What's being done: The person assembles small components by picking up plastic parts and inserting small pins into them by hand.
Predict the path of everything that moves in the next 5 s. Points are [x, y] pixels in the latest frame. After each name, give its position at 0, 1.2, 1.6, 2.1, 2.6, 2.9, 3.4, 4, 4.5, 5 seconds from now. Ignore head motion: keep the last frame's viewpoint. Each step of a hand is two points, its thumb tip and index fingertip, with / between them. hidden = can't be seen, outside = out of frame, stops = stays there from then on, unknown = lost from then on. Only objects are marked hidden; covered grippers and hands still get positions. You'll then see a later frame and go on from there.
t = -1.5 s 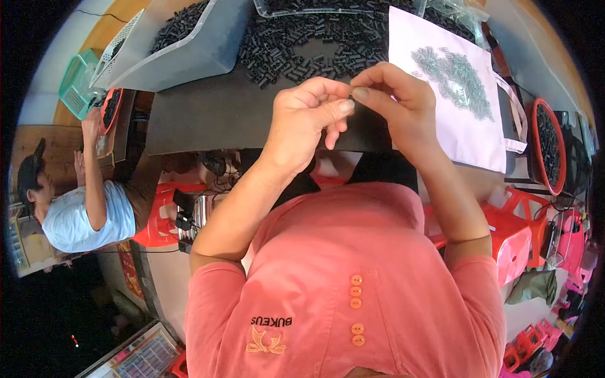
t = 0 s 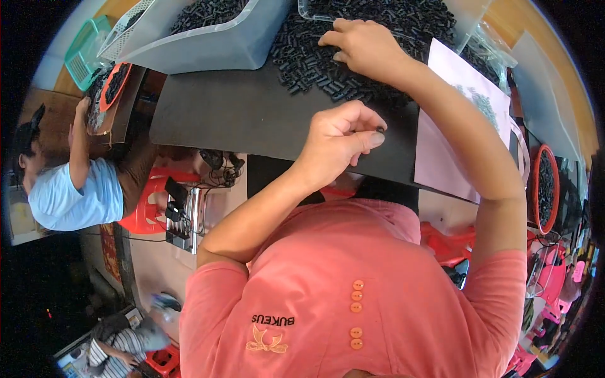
small black plastic part: [381, 129] [377, 132] [377, 131] [377, 131] [373, 119] [377, 113] [378, 122] [368, 127] [368, 132] [372, 138]
small black plastic part: hidden hidden hidden hidden [365, 59] [382, 103] [382, 111] [373, 120] [371, 124] [376, 132]
left hand: [380, 138]/[380, 131] [378, 140]/[378, 131] [377, 141]/[378, 131] [378, 140]/[378, 131] [373, 126]/[373, 120] [378, 117]/[376, 109] [377, 126]/[377, 118] [369, 133]/[369, 123] [369, 138]/[369, 134] [370, 145]/[370, 142]
right hand: [339, 53]/[327, 41] [365, 56]/[356, 41] [372, 46]/[363, 34] [362, 50]/[354, 46] [371, 61]/[369, 54] [390, 110]/[383, 100] [389, 117]/[382, 107] [381, 127]/[381, 114] [379, 129]/[376, 120] [381, 140]/[387, 133]

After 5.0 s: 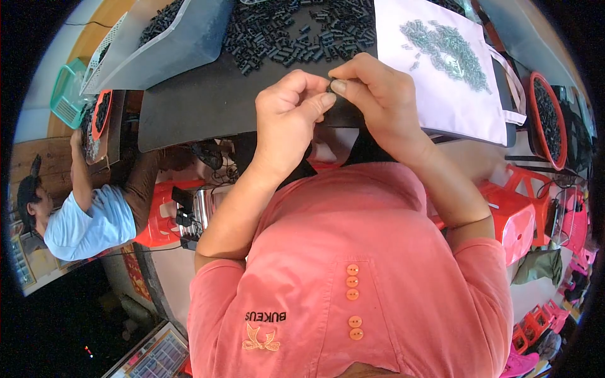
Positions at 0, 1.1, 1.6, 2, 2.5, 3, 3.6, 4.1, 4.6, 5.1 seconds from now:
small metal spring pin: hidden hidden hidden hidden hidden hidden [420, 68] [420, 68] [406, 65] [413, 66]
left hand: [331, 96]/[330, 93] [338, 93]/[338, 93] [341, 111]/[341, 115] [214, 32]/[214, 33] outside [406, 70]/[404, 62] [418, 66]/[413, 73] [417, 63]/[413, 72] [402, 60]/[403, 71] [407, 63]/[408, 74]
right hand: [339, 88]/[341, 79] [335, 97]/[342, 75] [339, 121]/[346, 105] [373, 74]/[385, 45] [450, 62]/[452, 55] [453, 65]/[454, 59] [429, 70]/[426, 60] [428, 73]/[428, 66] [435, 70]/[438, 66] [418, 73]/[414, 63]

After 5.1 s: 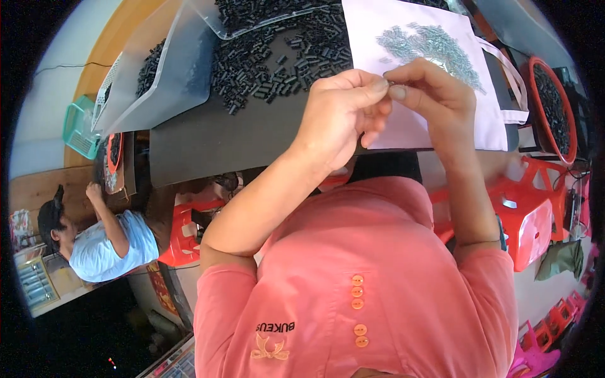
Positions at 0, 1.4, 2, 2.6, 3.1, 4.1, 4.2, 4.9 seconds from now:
small metal spring pin: [389, 84] [335, 95] hidden hidden hidden hidden hidden hidden
small black plastic part: hidden [329, 80] [335, 95] [324, 99] [321, 104] [316, 113] stops
left hand: [382, 82]/[386, 93] [336, 97]/[330, 97] [338, 106]/[326, 98] [316, 105]/[320, 97] [318, 113]/[321, 108] [315, 120]/[316, 114] stops
right hand: [395, 91]/[390, 80] [336, 86]/[332, 77] [347, 86]/[345, 79] [335, 100]/[330, 92] [329, 125]/[319, 106] [323, 48]/[317, 43] [318, 46]/[314, 42] [312, 50]/[308, 49]

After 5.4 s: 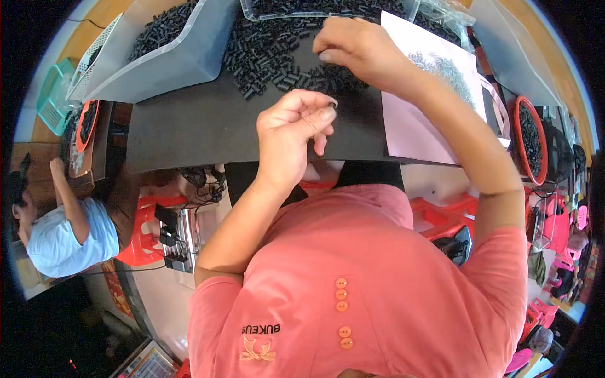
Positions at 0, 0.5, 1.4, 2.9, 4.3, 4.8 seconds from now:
small black plastic part: [332, 105] [339, 100] [339, 108] [352, 122] hidden hidden
small black plastic part: [319, 55] [339, 89] [339, 99] [356, 115] hidden hidden
left hand: [333, 110]/[333, 104] [336, 102]/[336, 99] [339, 111]/[338, 108] [349, 121]/[350, 120] [385, 83]/[383, 78] [407, 96]/[402, 89]
right hand: [330, 58]/[326, 54] [348, 92]/[342, 86] [348, 101]/[340, 97] [351, 131]/[362, 110] [440, 124]/[440, 116] [442, 127]/[443, 118]

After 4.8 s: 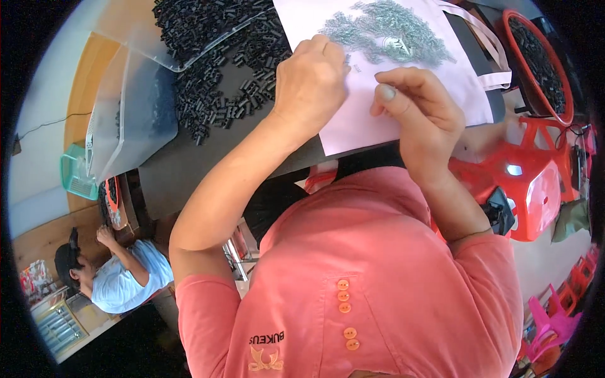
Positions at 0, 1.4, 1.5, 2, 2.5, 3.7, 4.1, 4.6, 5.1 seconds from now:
small metal spring pin: hidden [331, 92] [330, 93] [330, 94] [327, 95] [291, 116] [292, 122] hidden hidden
small black plastic part: hidden hidden hidden hidden hidden [283, 114] [288, 124] [292, 126] [294, 134]
left hand: [346, 69]/[335, 66] [235, 94]/[231, 85] [234, 93]/[231, 85] [236, 95]/[236, 84] [244, 91]/[239, 84] [268, 114]/[286, 104] [272, 119]/[287, 116] [276, 118]/[287, 119] [275, 128]/[286, 127]
right hand: [383, 93]/[381, 81] [339, 93]/[337, 88] [339, 94]/[337, 89] [340, 95]/[337, 92] [337, 97]/[334, 92] [301, 117]/[301, 110] [302, 126]/[298, 120] [305, 132]/[300, 125] [299, 143]/[295, 131]

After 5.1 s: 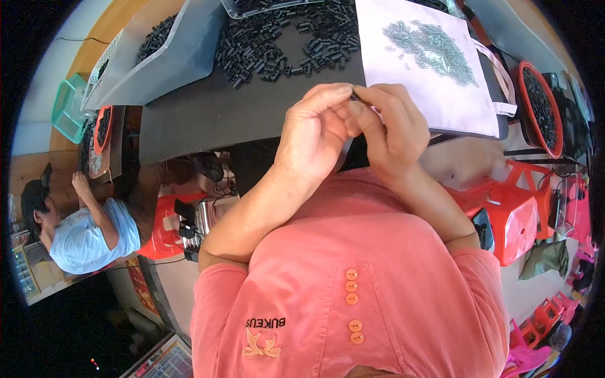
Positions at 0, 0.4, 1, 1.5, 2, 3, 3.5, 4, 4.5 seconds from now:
small black plastic part: [354, 95] [356, 108] [337, 103] [324, 100] [324, 102] [321, 85] stops
left hand: [337, 86]/[344, 90] [342, 101]/[351, 103] [329, 110]/[334, 110] [321, 108]/[324, 102] [321, 109]/[325, 104] [320, 89]/[322, 84] [328, 89]/[328, 87] [329, 92]/[328, 90] [323, 86]/[323, 84]
right hand: [357, 104]/[362, 91] [368, 109]/[361, 98] [345, 108]/[336, 98] [319, 21]/[311, 16] [313, 27]/[311, 25] [331, 78]/[325, 72] [342, 81]/[330, 73] [334, 90]/[323, 82] [337, 92]/[331, 73]

